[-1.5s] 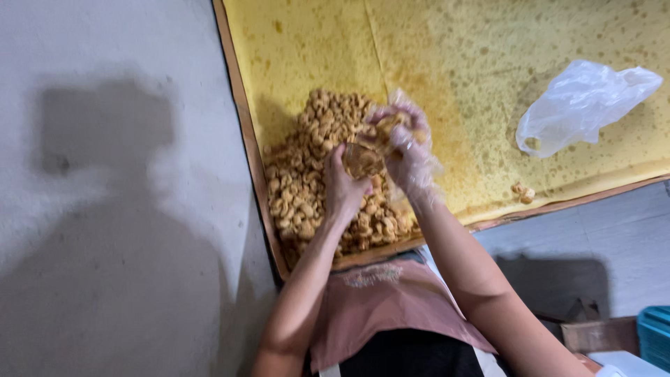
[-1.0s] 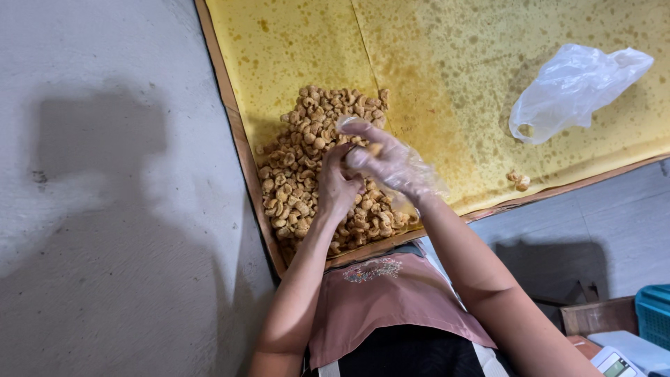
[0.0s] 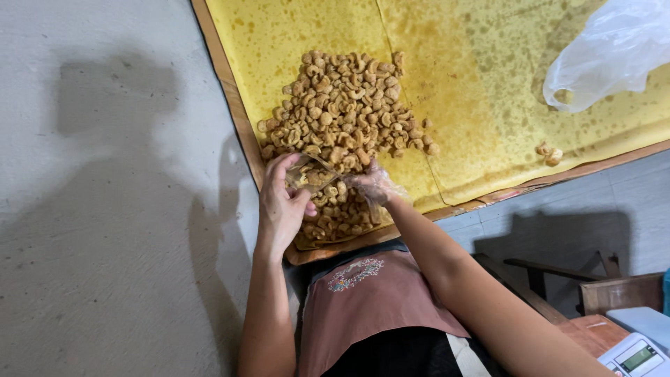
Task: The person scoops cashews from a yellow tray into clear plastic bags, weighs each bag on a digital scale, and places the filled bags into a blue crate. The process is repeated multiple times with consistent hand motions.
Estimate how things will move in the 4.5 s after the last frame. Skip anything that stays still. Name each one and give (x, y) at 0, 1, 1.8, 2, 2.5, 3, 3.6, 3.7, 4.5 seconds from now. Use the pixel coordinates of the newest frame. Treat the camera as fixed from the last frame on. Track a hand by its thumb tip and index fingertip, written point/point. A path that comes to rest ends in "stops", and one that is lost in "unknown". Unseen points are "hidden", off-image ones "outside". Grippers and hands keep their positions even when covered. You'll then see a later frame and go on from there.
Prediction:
clear plastic stand-up pouch: (312, 176) (370, 145) (354, 165) (336, 181) (316, 188) (345, 188) (372, 157) (371, 157) (344, 174)
left hand: (306, 188)/(295, 155) (377, 169)/(350, 126) (346, 181)/(342, 135) (324, 188)/(321, 147) (307, 210)/(300, 175) (334, 208)/(328, 162) (373, 175)/(358, 134) (364, 177)/(358, 143) (330, 183)/(327, 149)
right hand: (353, 185)/(353, 172) (396, 125)/(390, 112) (441, 101)/(444, 92) (432, 132)/(442, 124) (352, 146)/(365, 129) (392, 152)/(392, 137) (405, 129)/(409, 120) (433, 127)/(432, 117) (413, 91)/(415, 86)

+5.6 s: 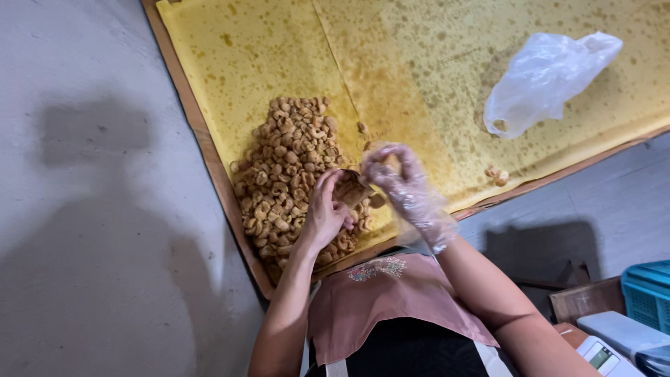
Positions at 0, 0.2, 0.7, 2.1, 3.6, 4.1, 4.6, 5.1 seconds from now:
clear plastic stand-up pouch: (352, 188) (358, 187) (319, 205) (382, 196) outside outside outside outside
left hand: (347, 208)/(341, 174) (351, 204)/(348, 171) (311, 214)/(306, 184) (370, 198)/(383, 171) outside outside outside outside
right hand: (377, 179)/(382, 162) (377, 171)/(361, 165) (396, 167)/(395, 164) (475, 184)/(476, 170) outside outside outside outside

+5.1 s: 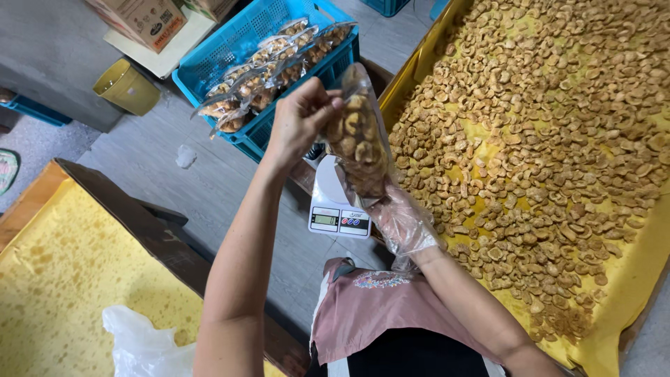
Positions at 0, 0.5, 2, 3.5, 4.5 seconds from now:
clear plastic stand-up pouch: (357, 138) (358, 145) (351, 148) (368, 212) (369, 218)
left hand: (344, 95)/(326, 106) (322, 135)/(335, 125) (335, 147)/(321, 129) (343, 160)/(342, 142) (329, 165)/(314, 167)
right hand: (392, 179)/(375, 149) (397, 178)/(383, 169) (380, 186)/(367, 177) (371, 157)/(359, 149) (385, 160)/(379, 154)

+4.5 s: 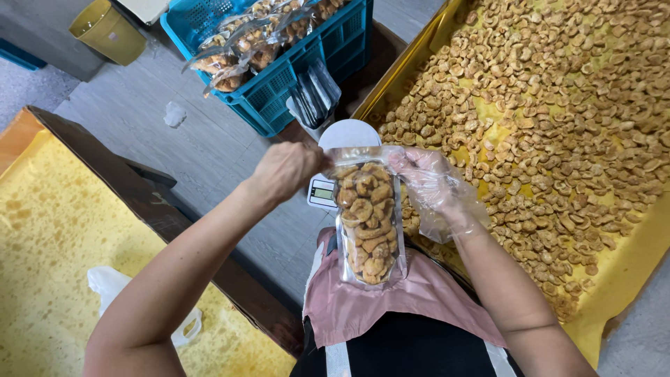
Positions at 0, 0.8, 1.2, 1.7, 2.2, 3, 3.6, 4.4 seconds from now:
clear plastic stand-up pouch: (367, 218) (311, 144) (270, 7) (294, 61) (290, 75) (290, 75) (290, 75) hidden
clear plastic pouch with silver back: hidden hidden hidden hidden hidden (290, 149) (327, 308) outside
left hand: (331, 162)/(314, 162) (265, 145)/(301, 110) (249, 10)/outside (294, 57)/(290, 30) (311, 153)/(296, 140) (289, 154)/(274, 134) (312, 287)/(323, 292) outside
right hand: (388, 160)/(382, 153) (403, 144)/(388, 143) (382, 141)/(378, 131) (384, 139)/(379, 136) (366, 138)/(361, 137) (342, 152)/(342, 136) (283, 284)/(257, 269) outside

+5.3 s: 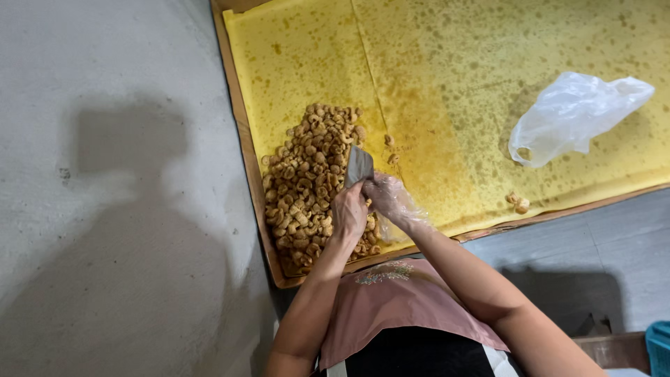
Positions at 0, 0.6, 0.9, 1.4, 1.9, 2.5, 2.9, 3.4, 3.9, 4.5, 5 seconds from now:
clear plastic pouch with silver back: (359, 171) (344, 173) (335, 160) (338, 156) (345, 150) (374, 160) (374, 159) (355, 165) (351, 153) (275, 137) (266, 167)
left hand: (355, 191)/(359, 180) (341, 194)/(330, 166) (341, 193)/(318, 150) (287, 168)/(284, 161) (301, 153)/(291, 152) (296, 182)/(299, 172) (345, 285)/(347, 286) (339, 277)/(350, 277) (292, 230)/(299, 246) (267, 158)/(258, 120) (257, 184)/(249, 152)
right hand: (362, 182)/(358, 187) (355, 169)/(354, 173) (341, 168)/(340, 147) (385, 155)/(380, 148) (383, 155)/(379, 149) (427, 157)/(421, 149) (420, 154)/(413, 149) (401, 159)/(398, 157) (373, 147)/(371, 154) (322, 119)/(316, 96) (309, 199)/(300, 182)

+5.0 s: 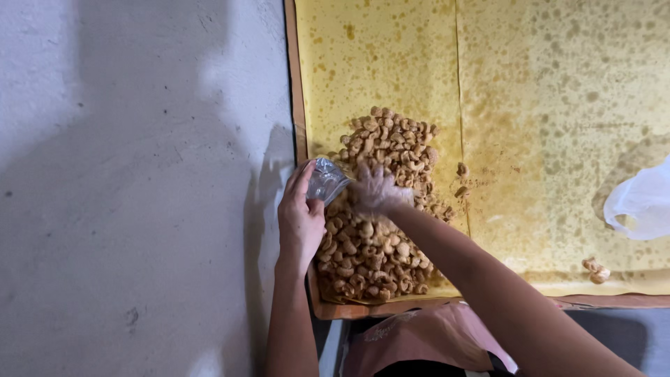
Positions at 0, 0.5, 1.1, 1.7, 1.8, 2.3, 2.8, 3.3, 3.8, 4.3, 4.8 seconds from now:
clear plastic pouch with silver back: (327, 181) (326, 176) (411, 154) (423, 162) (411, 166) (361, 188) (355, 185) (422, 168) (432, 175) (400, 212) (356, 218)
left hand: (311, 199)/(310, 159) (314, 197)/(310, 155) (413, 177)/(413, 144) (428, 180)/(417, 136) (405, 185)/(400, 149) (355, 205)/(348, 171) (347, 210)/(336, 170) (430, 188)/(416, 147) (440, 195)/(431, 148) (399, 218)/(387, 177) (348, 246)/(341, 202)
right hand: (352, 207)/(344, 182) (365, 207)/(351, 178) (481, 140)/(451, 115) (486, 122)/(469, 113) (495, 103)/(475, 89) (382, 156)/(394, 128) (382, 191)/(380, 169) (503, 145)/(480, 125) (479, 177)/(460, 160) (453, 110)/(443, 96) (341, 133)/(356, 103)

